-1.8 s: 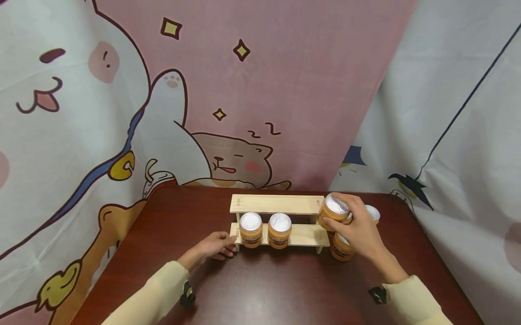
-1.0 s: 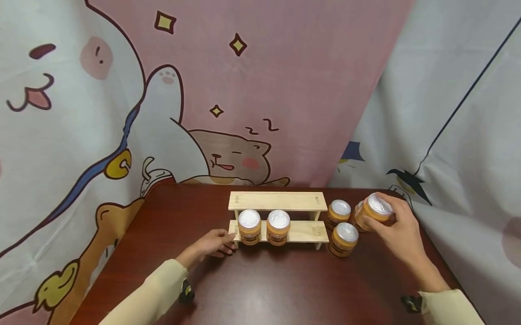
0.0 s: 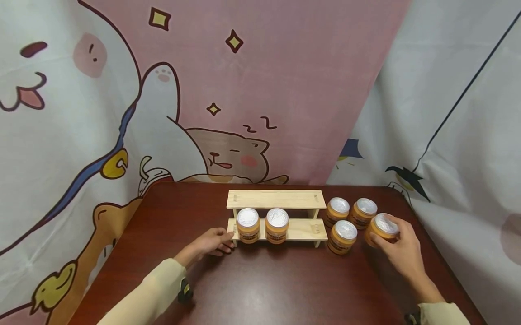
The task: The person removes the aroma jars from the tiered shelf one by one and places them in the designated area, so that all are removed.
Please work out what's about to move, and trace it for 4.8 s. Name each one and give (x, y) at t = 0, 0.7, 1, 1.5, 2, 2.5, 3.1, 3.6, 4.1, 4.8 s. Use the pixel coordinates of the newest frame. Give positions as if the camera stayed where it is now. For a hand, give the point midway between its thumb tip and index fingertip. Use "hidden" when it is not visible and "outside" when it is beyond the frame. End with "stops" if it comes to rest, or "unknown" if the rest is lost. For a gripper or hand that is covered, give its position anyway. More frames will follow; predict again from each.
orange aroma jar with white lid: (382, 230) (374, 238) stops
right hand: (385, 226) (378, 233) (376, 234) (375, 235) (375, 237) (376, 221) (296, 223) (280, 226) stops

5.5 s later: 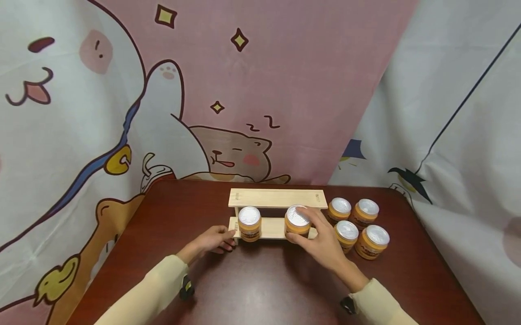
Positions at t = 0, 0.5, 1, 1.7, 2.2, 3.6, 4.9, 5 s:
orange aroma jar with white lid: (297, 222) (310, 223) (327, 230) (346, 245) (356, 253) (364, 266) (354, 264) (354, 263)
right hand: (298, 223) (311, 224) (329, 229) (349, 244) (359, 254) (368, 268) (358, 264) (357, 264)

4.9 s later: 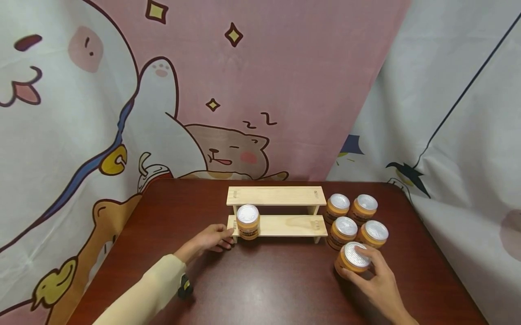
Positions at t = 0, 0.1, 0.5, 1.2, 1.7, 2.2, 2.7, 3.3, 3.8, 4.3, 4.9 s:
right hand: (357, 261) (356, 261) (356, 259) (356, 260) (353, 261) (354, 263) (353, 263) (355, 262) (357, 257) (283, 234) (250, 223)

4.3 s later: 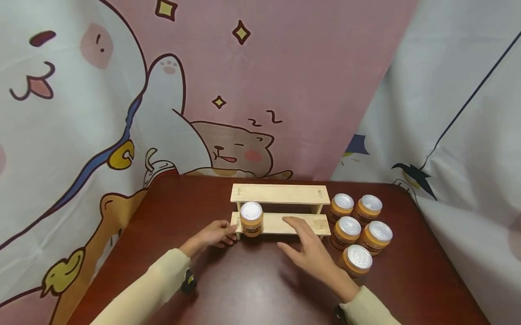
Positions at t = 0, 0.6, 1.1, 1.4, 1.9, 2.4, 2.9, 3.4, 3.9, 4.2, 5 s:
orange aroma jar with white lid: (252, 219) (251, 217) (251, 216) (252, 214) (261, 207) (297, 199) (333, 207) (359, 212) (376, 223) (385, 227) (402, 241)
right hand: (286, 232) (253, 221) (252, 219) (253, 216) (261, 210) (298, 203) (336, 211) (362, 212) (382, 219) (392, 225) (408, 238)

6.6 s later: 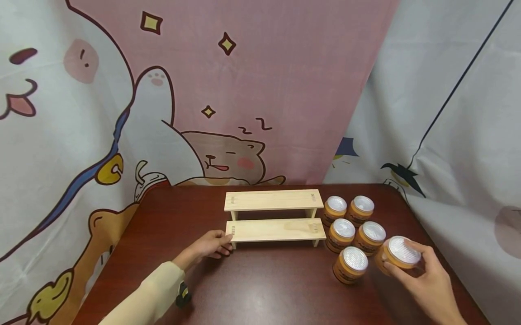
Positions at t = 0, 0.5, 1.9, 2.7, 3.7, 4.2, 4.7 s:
orange aroma jar with white lid: (398, 256) (393, 261) (388, 267) stops
right hand: (402, 254) (397, 258) (392, 265) stops

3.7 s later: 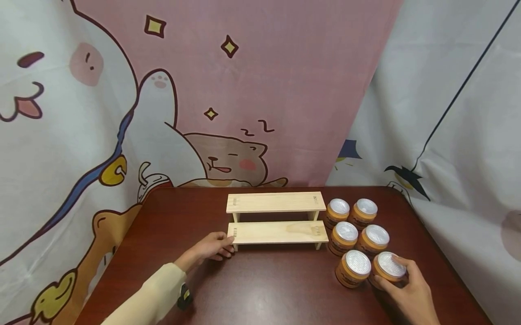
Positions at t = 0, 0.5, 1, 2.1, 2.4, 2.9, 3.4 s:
left hand: (238, 243) (238, 243) (238, 243) (237, 242) (238, 243) (237, 243) (228, 227)

